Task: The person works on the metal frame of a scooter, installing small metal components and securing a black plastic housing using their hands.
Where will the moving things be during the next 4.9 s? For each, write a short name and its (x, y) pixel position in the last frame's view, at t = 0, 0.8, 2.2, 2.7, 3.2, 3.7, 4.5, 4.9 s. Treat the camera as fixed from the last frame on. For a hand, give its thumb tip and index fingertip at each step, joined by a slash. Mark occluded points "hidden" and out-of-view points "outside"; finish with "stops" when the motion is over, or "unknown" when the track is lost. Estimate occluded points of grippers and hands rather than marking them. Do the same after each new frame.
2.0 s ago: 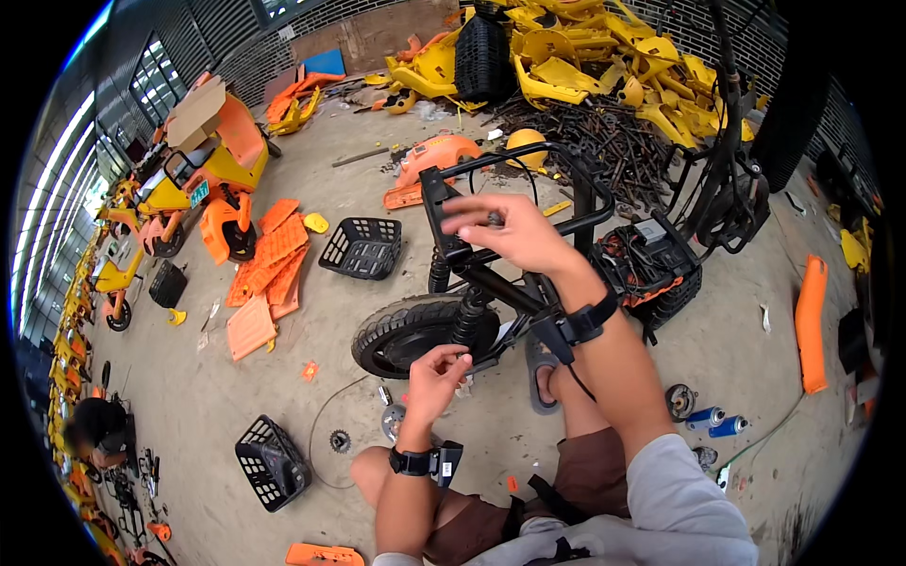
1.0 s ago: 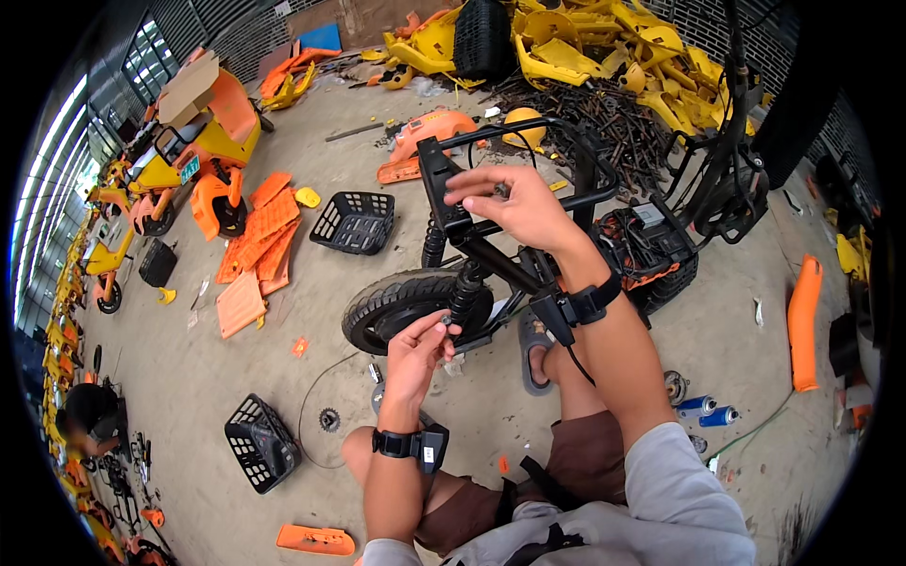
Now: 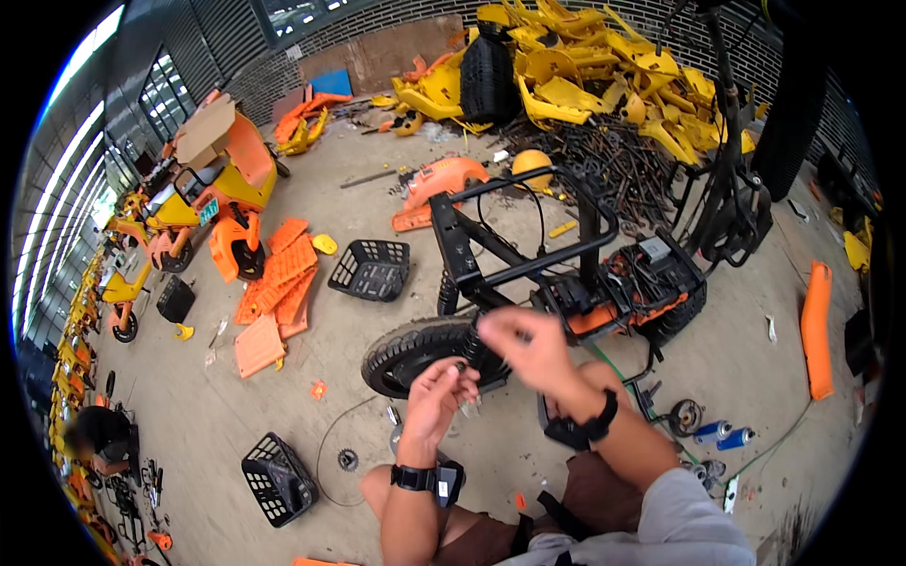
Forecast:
L-shaped metal socket wrench: (521, 335) (543, 311) (480, 243) (487, 240) (491, 248) (489, 247) (523, 310) (495, 338)
small metal bolt: (462, 366) (493, 320) hidden hidden hidden hidden hidden hidden
left hand: (453, 367)/(466, 359) (470, 355)/(491, 364) (469, 361)/(477, 359) (466, 362)/(474, 361) (469, 360)/(476, 358) (465, 359)/(471, 356) (499, 381)/(511, 365) (499, 390)/(512, 395)
right hand: (490, 325)/(487, 315) (501, 326)/(500, 314) (474, 265)/(473, 254) (472, 263)/(472, 251) (467, 276)/(462, 259) (464, 271)/(457, 252) (511, 262)/(482, 290) (498, 355)/(479, 341)

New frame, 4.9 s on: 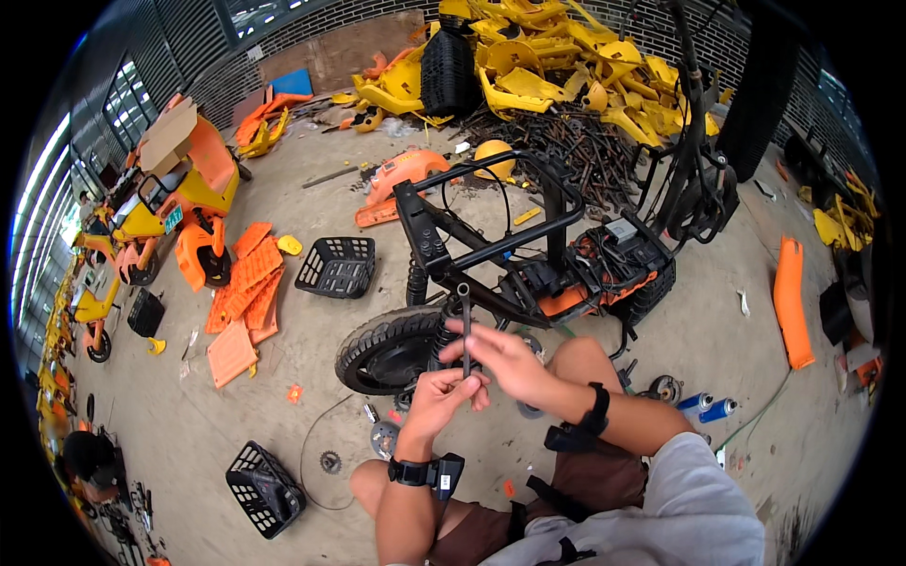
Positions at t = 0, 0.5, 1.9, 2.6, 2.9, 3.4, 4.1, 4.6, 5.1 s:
L-shaped metal socket wrench: (466, 325) (482, 234) (456, 208) (457, 233) (462, 230) (465, 213) (463, 215) (461, 219) (463, 222)
left hand: (475, 378)/(488, 382) (464, 351)/(474, 351) (460, 358)/(469, 359) (462, 356)/(470, 356) (463, 355)/(470, 355) (467, 355)/(474, 355) (477, 354)/(483, 355) (473, 356)/(481, 357) (469, 358)/(477, 360)
right hand: (471, 342)/(450, 330) (494, 234)/(481, 226) (449, 233)/(444, 236) (441, 248)/(443, 237) (443, 244)/(445, 240) (441, 250)/(436, 230) stops

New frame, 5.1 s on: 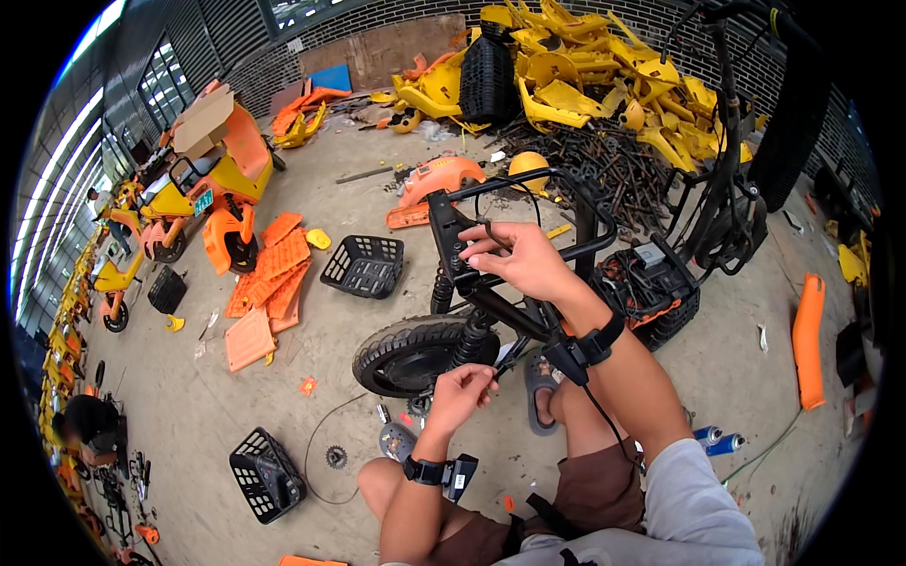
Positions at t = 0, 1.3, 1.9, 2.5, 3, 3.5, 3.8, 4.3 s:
L-shaped metal socket wrench: (494, 238) (492, 243) (481, 239) stops
right hand: (470, 262)/(464, 240) (471, 261)/(468, 252) (454, 259)/(449, 248) (452, 265)/(451, 252) (451, 263)/(453, 246) (450, 261)/(449, 248) (449, 266)/(449, 251) (447, 263)/(442, 237)

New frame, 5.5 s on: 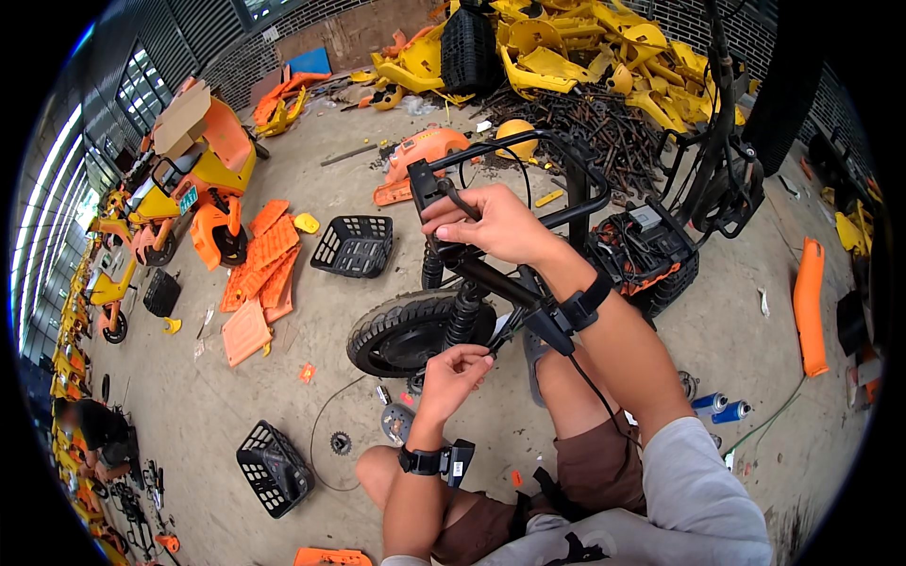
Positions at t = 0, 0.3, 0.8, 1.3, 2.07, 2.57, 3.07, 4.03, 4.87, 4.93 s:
left hand: (490, 359)/(488, 353) (489, 358)/(488, 353) (487, 360)/(485, 353) (487, 359)/(485, 354) (488, 359)/(486, 354) (488, 361)/(486, 354) (488, 360)/(485, 354) (489, 360)/(487, 351) (471, 355)/(468, 349) (471, 355)/(468, 349)

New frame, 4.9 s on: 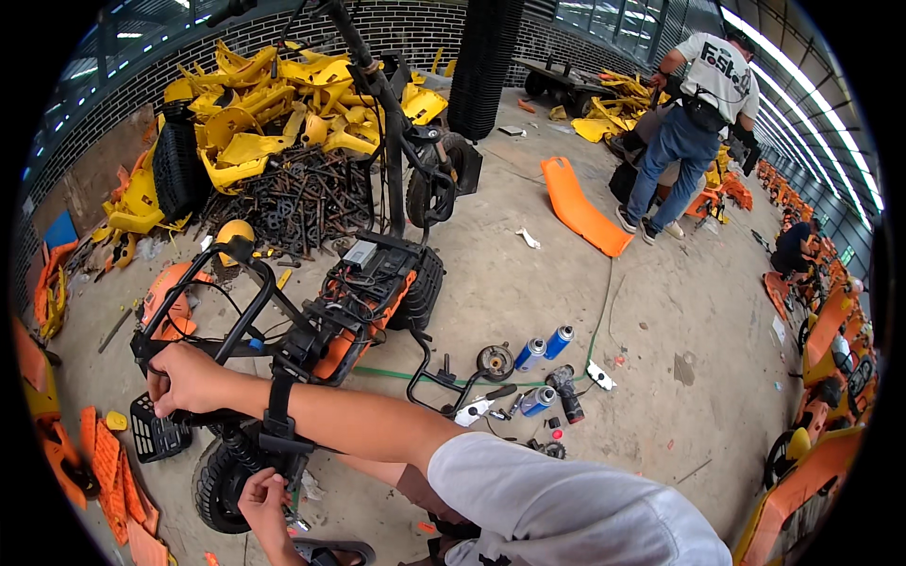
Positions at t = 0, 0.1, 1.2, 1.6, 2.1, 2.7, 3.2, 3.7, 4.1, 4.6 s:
left hand: (275, 475)/(272, 471) (275, 475)/(272, 471) (280, 475)/(275, 471) (278, 473)/(274, 469) (277, 471)/(273, 468) (278, 470)/(274, 468) (279, 471)/(275, 468) (266, 471)/(271, 471) (289, 481)/(303, 481) (269, 480)/(278, 473)
right hand: (168, 410)/(160, 397) (168, 411)/(160, 398) (166, 410)/(162, 396) (168, 410)/(164, 399) (169, 409)/(165, 401) (169, 407)/(164, 401) (169, 409)/(164, 401) (173, 414)/(184, 423) (253, 448)/(257, 476) (252, 446)/(246, 460)

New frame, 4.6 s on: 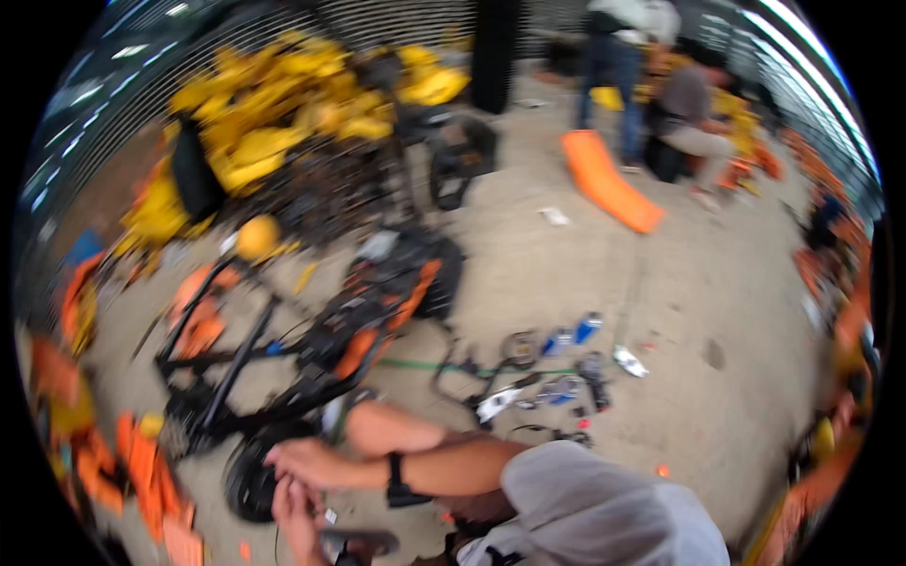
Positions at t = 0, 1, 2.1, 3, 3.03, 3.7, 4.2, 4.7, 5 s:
left hand: (288, 485)/(297, 477) (169, 434)/(182, 471) (161, 443)/(179, 480) (187, 434)/(184, 423) (189, 427)/(186, 418) (184, 420)/(186, 414) (159, 419)/(159, 405) (188, 429)/(191, 426) (187, 430)/(195, 438)
right hand: (271, 454)/(267, 465) (297, 492)/(298, 492) (298, 506)/(302, 508) (298, 507)/(302, 506) (300, 504)/(303, 503) (302, 500)/(303, 496) (302, 504)/(304, 503) (304, 506)/(306, 505) (309, 514)/(308, 511)

